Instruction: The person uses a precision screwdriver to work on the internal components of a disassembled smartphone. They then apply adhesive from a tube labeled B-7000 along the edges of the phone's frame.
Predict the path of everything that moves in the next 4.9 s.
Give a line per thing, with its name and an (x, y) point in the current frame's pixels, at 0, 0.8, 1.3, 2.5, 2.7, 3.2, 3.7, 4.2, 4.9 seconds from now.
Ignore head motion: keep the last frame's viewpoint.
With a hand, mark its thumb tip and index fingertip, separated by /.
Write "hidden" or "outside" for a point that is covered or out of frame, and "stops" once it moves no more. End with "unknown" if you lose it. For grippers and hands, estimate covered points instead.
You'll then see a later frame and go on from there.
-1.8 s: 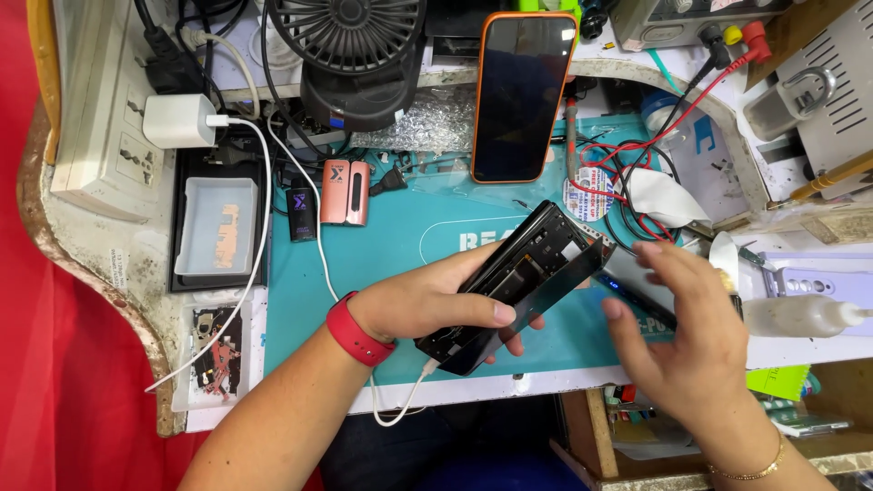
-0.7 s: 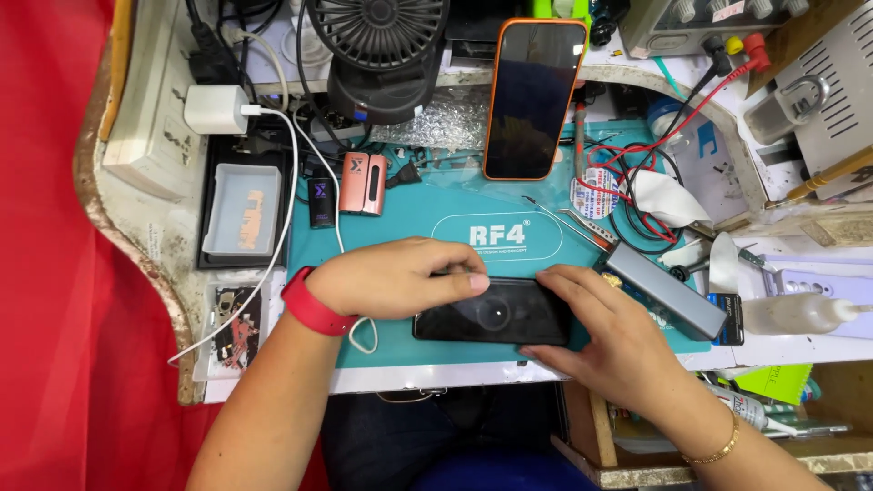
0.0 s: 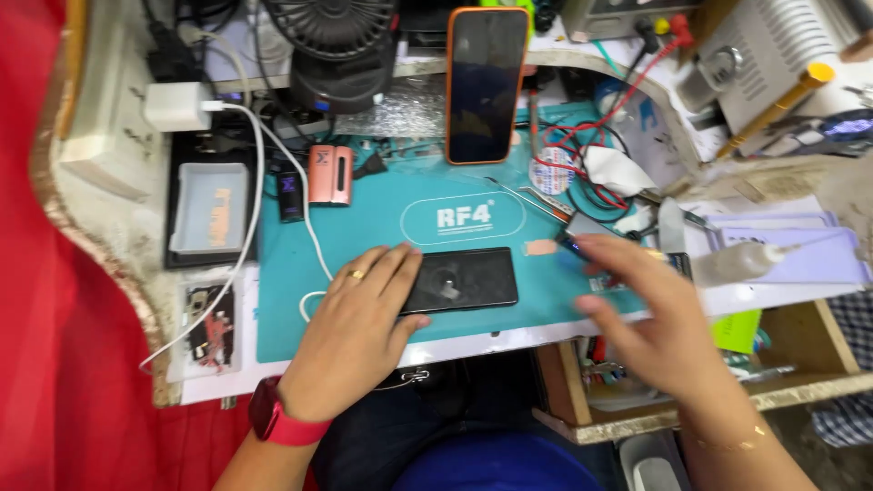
black smartphone screen panel: (453, 280) (448, 284) (448, 284) (444, 243) (445, 247) (446, 248) stops
B-7000 adhesive tube: (667, 355) (652, 363) hidden (584, 238) (576, 243) (568, 248) stops
left hand: (427, 319)/(422, 255) (380, 302)/(360, 267) (386, 302)/(370, 268) (445, 279)/(427, 209) (445, 282)/(424, 206) (446, 282)/(425, 210) stops
right hand: (583, 301)/(582, 253) (672, 389)/(668, 340) unknown

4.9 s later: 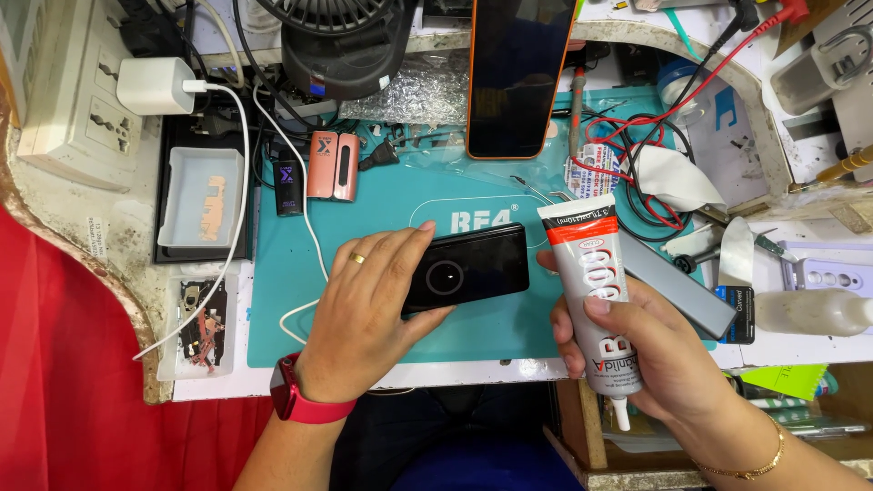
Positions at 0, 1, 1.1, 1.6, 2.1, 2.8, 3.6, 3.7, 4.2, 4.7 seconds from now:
black smartphone screen panel: (457, 269) (451, 272) (451, 274) (453, 284) (448, 286) (423, 305) (423, 305) (423, 305) (423, 305) (434, 301)
B-7000 adhesive tube: (596, 296) (584, 302) (588, 299) (589, 295) (586, 292) (658, 251) (689, 250) (717, 235) (720, 226) (692, 239)
small white tube cap: (621, 413) (615, 417) (619, 415) (621, 405) (618, 402) (536, 326) (482, 306) (472, 291) (431, 228) (400, 180)
left hand: (454, 300)/(429, 228) (453, 299)/(430, 229) (454, 303)/(432, 231) (456, 328)/(438, 233) (456, 325)/(444, 240) (551, 378)/(521, 343) (467, 294)/(453, 342) (431, 246)/(434, 278) (400, 201)/(417, 189) (463, 332)/(435, 262)
right hand: (588, 303)/(540, 262) (580, 309)/(533, 269) (585, 303)/(536, 270) (585, 293)/(537, 273) (583, 291)/(534, 268) (665, 274)/(641, 226) (699, 256)/(670, 207) (732, 236)/(707, 199) (728, 226)/(713, 194) (704, 238)/(685, 195)

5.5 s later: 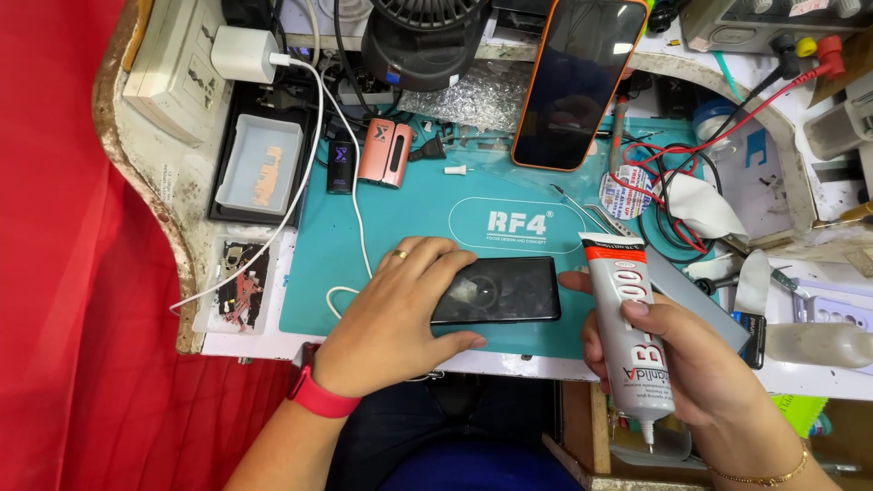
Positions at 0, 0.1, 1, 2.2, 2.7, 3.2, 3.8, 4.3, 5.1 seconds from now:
black smartphone screen panel: (484, 289) (483, 289) (472, 292) (491, 285) (491, 268) (491, 261) (494, 256) stops
B-7000 adhesive tube: (629, 327) (631, 327) (632, 333) (648, 323) (691, 274) (686, 269) (686, 264) stops
left hand: (483, 346)/(474, 260) (471, 342)/(463, 261) (445, 333)/(437, 272) (478, 325)/(482, 253) (483, 316)/(475, 232) (483, 313)/(473, 230) (483, 310)/(472, 229) (485, 310)/(471, 229) (478, 306)/(472, 230)
right hand: (631, 306)/(568, 279) (633, 306)/(568, 281) (631, 311)/(567, 285) (656, 299)/(581, 277) (665, 280)/(648, 259) (652, 277)/(642, 259) (655, 268)/(637, 259) (656, 264)/(632, 261) (654, 265)/(631, 262)

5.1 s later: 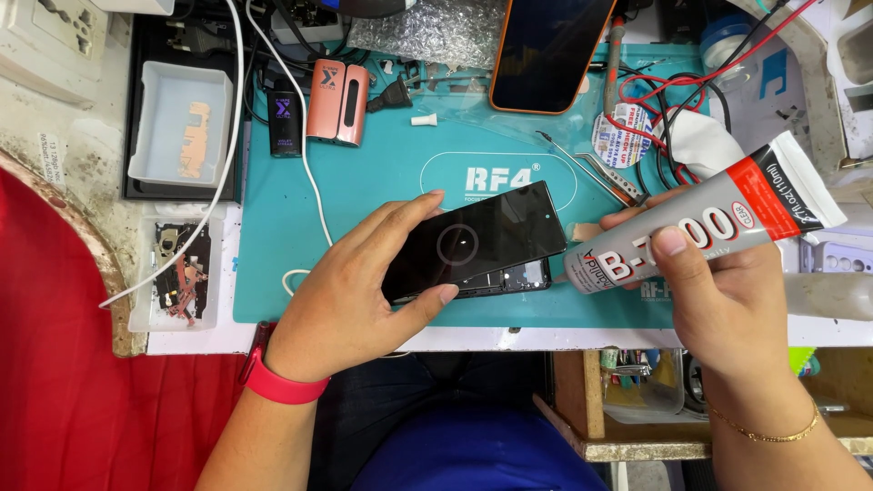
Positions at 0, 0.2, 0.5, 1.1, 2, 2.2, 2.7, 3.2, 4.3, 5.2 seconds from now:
B-7000 adhesive tube: (698, 222) (699, 222) (711, 206) (703, 202) (695, 196) (682, 194) (685, 191) (698, 190) (657, 317) (505, 333)
left hand: (453, 287)/(442, 198) (453, 287)/(442, 197) (454, 285)/(441, 198) (455, 283)/(441, 197) (456, 283)/(441, 194) (455, 283)/(440, 194) (456, 281)/(441, 193) (455, 281)/(441, 192) (439, 284)/(443, 195) (436, 275)/(450, 191)
right hand: (659, 228)/(629, 224) (662, 225)/(629, 220) (681, 212)/(677, 189) (666, 207)/(666, 185) (655, 199)/(657, 177) (641, 201)/(638, 178) (644, 194)/(631, 179) (655, 194)/(627, 191) (651, 329)/(638, 278) (485, 344)/(502, 293)

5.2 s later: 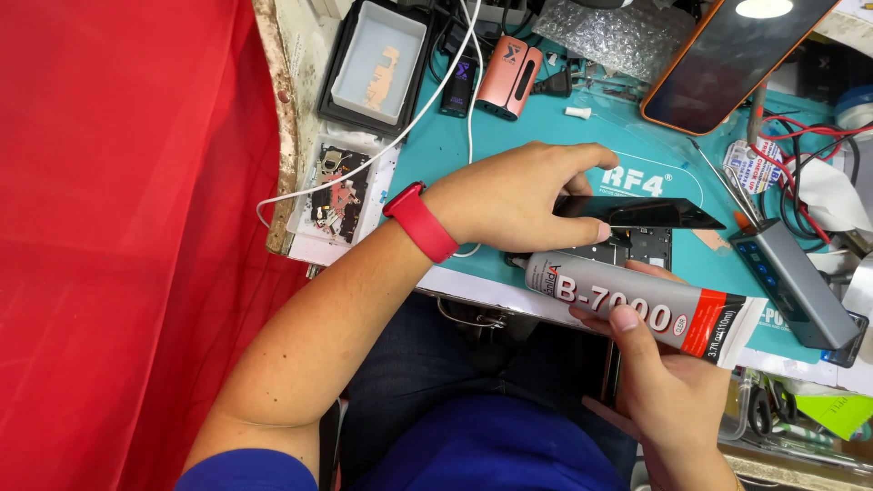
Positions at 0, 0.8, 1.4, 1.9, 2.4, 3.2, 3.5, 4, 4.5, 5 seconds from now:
B-7000 adhesive tube: (641, 304) (644, 297) (650, 300) (654, 299) (681, 295) (722, 289) (737, 292) (760, 298) (737, 290) (713, 286)
right hand: (625, 309)/(638, 271) (624, 299)/(637, 262) (631, 306)/(642, 268) (636, 306)/(648, 272) (668, 294)/(697, 242) (712, 292)/(696, 299) (723, 294)/(716, 312) (757, 302)/(757, 283) (728, 293)/(724, 272) (706, 285)/(713, 250)

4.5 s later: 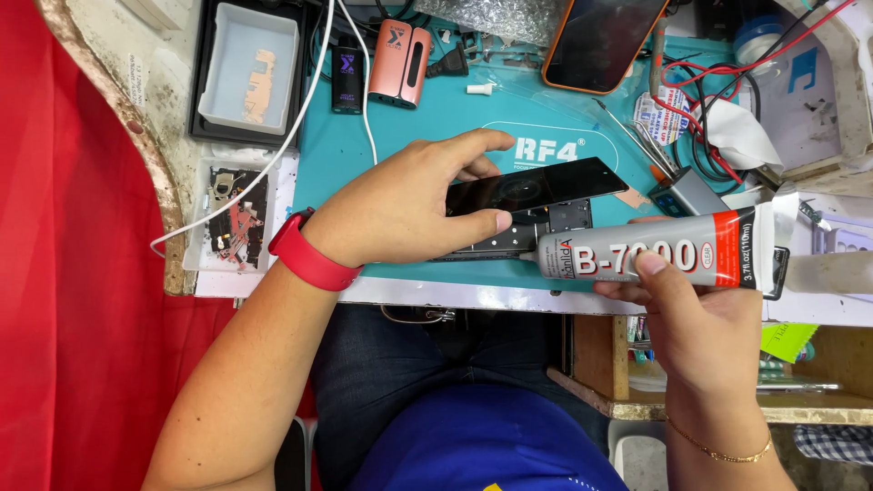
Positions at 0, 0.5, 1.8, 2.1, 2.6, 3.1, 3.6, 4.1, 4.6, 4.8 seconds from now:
B-7000 adhesive tube: (655, 251) (628, 252) (579, 257) (584, 259) (689, 253) (669, 255) (710, 255) (691, 255) stops
right hand: (644, 256)/(642, 234) (619, 254)/(626, 214) (563, 261)/(596, 207) (570, 260)/(599, 207) (683, 260)/(689, 249) (663, 258)/(668, 239) (703, 259)/(721, 244) (685, 258)/(688, 247) (695, 259)/(703, 250) (689, 260)/(703, 246)

